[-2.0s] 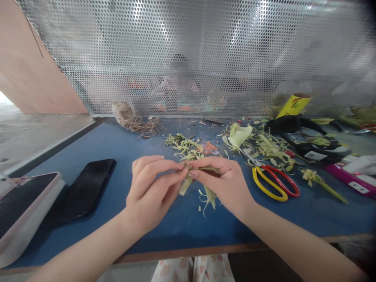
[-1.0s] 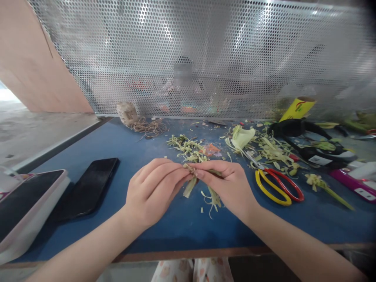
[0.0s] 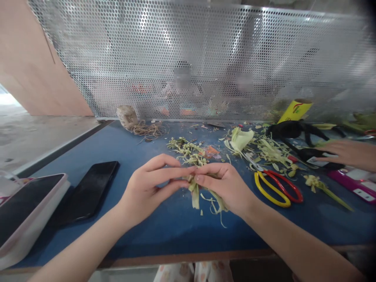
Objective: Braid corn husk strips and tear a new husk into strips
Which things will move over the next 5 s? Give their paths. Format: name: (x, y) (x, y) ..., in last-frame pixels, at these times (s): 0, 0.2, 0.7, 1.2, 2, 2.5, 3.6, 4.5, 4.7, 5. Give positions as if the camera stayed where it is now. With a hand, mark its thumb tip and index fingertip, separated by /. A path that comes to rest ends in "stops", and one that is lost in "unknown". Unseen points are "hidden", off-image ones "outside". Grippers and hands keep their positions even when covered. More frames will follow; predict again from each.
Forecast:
braided green corn husk piece: (200, 188) (201, 191) (200, 190) (197, 177) (199, 176) (200, 182) (194, 182) (195, 176) (194, 175) (197, 176)
left hand: (184, 181)/(194, 173) (184, 182)/(193, 178) (183, 181)/(190, 179) (179, 174)/(183, 178) (183, 173)/(184, 177) (181, 174)/(184, 177) (184, 176)/(188, 178) (184, 169)/(186, 171) (184, 168)/(185, 171) (186, 171)/(187, 174)
right hand: (192, 180)/(190, 179) (193, 182)/(192, 183) (191, 182)/(188, 180) (190, 185)/(183, 169) (193, 182)/(188, 170) (194, 175)/(186, 171) (194, 176)/(192, 179) (197, 172)/(196, 173) (196, 172)/(196, 172) (197, 168)/(197, 163)

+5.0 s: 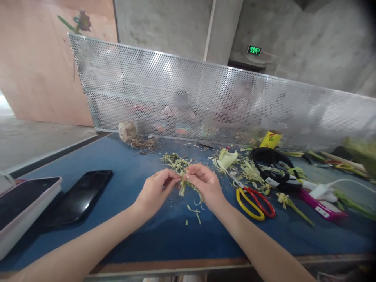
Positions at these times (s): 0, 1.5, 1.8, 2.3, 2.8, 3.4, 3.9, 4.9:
braided green corn husk piece: (187, 184) (190, 187) (191, 189) (187, 192) (189, 195) (190, 195) (195, 205) (195, 201)
left hand: (178, 180)/(179, 183) (182, 182)/(179, 186) (182, 183)/(180, 187) (183, 184)/(180, 189) (183, 186)/(182, 191) (185, 187)/(182, 191) (186, 192)/(185, 195) (186, 191)/(184, 196)
right hand: (187, 177)/(188, 173) (186, 180)/(188, 181) (187, 177)/(187, 175) (187, 184)/(182, 182) (189, 187)/(185, 186) (192, 188)/(182, 182) (190, 188)/(184, 178) (192, 188)/(189, 191)

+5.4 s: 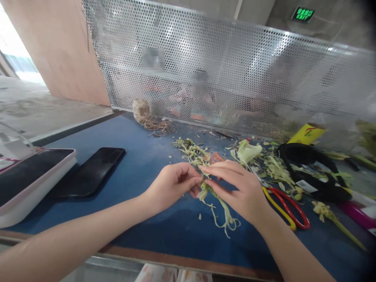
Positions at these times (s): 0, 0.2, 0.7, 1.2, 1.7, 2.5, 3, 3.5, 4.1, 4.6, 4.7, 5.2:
braided green corn husk piece: (211, 192) (212, 196) (213, 195) (210, 192) (207, 192) (206, 189) (218, 214) (218, 207) (214, 201) (209, 202) (210, 204) (211, 207)
left hand: (203, 181)/(199, 186) (204, 182)/(199, 188) (204, 183)/(201, 187) (200, 181)/(198, 186) (197, 183)/(198, 189) (199, 179)/(198, 185) (212, 195)/(204, 198) (212, 191)/(203, 193) (204, 184)/(200, 189) (201, 195)/(207, 201) (201, 196)/(208, 202) (200, 197)/(213, 197)
right hand: (211, 181)/(202, 171) (210, 184)/(201, 179) (215, 187)/(206, 181) (207, 180)/(200, 176) (210, 181)/(204, 180) (212, 178)/(209, 181) (213, 194)/(213, 196) (215, 189)/(216, 191) (210, 193)/(212, 190) (209, 194)/(211, 194) (209, 196)/(213, 195) (211, 201)/(212, 197)

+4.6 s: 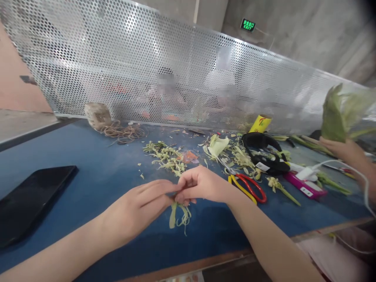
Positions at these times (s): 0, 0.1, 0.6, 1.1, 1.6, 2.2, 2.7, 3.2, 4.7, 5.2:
braided green corn husk piece: (178, 208) (179, 209) (180, 212) (176, 209) (175, 214) (176, 213) (172, 189) (166, 194) (174, 202) (180, 203)
left hand: (168, 203)/(175, 208) (169, 204)/(176, 209) (168, 205)/(180, 202) (164, 205)/(177, 204) (165, 209)/(180, 207) (167, 213)/(174, 219) (159, 204)/(168, 206) (159, 189)/(157, 200) (165, 189)/(164, 195) (166, 190)/(164, 198)
right hand: (177, 200)/(181, 198) (177, 202)/(183, 199) (179, 207)/(181, 202) (179, 210)/(181, 198) (178, 214)/(179, 205) (178, 210)/(176, 202) (172, 203)/(170, 164) (174, 193)/(176, 159) (170, 193)/(169, 194) (176, 185)/(177, 191)

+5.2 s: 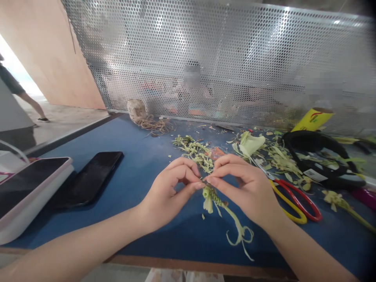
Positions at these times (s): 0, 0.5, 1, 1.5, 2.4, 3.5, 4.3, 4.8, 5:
braided green corn husk piece: (216, 199) (215, 199) (215, 201) (212, 189) (206, 182) (207, 186) (205, 183) (205, 197) (201, 195)
left hand: (200, 183)/(198, 191) (197, 185)/(195, 191) (198, 188)/(200, 192) (198, 173)/(197, 177) (195, 178)/(198, 181) (194, 183)/(196, 188) (191, 180)/(194, 185) (190, 190)/(199, 195) (190, 194)/(198, 198)
right hand: (211, 180)/(212, 186) (206, 181)/(211, 184) (204, 184)/(212, 185) (205, 172)/(210, 175) (209, 173)/(207, 177) (209, 179)/(204, 181) (210, 176)/(201, 173) (212, 196)/(201, 190) (214, 199)/(204, 194)

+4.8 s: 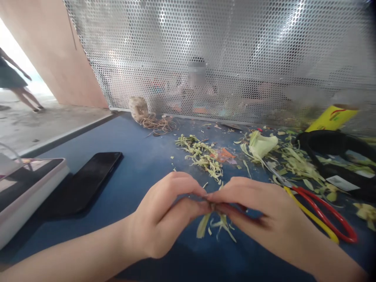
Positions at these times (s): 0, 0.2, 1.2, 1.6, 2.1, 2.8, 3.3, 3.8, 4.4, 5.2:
braided green corn husk piece: (214, 214) (210, 210) (222, 217) (223, 216) (223, 209) (218, 209) (220, 201) (220, 217) (226, 238) (217, 209)
left hand: (195, 204)/(207, 213) (195, 209)/(206, 217) (202, 203)/(206, 213) (200, 201)/(206, 210) (201, 200)/(206, 208) (203, 198)/(211, 207) (198, 191)/(202, 199) (205, 193)/(200, 200) (212, 209)/(207, 218) (201, 200)/(199, 211)
right hand: (223, 212)/(209, 205) (225, 216)/(213, 210) (212, 200)/(211, 201) (219, 202)/(216, 205) (218, 197)/(218, 197) (220, 194)/(213, 193) (223, 184)/(216, 173) (216, 206)/(216, 196) (226, 225)/(235, 234) (216, 199)/(213, 199)

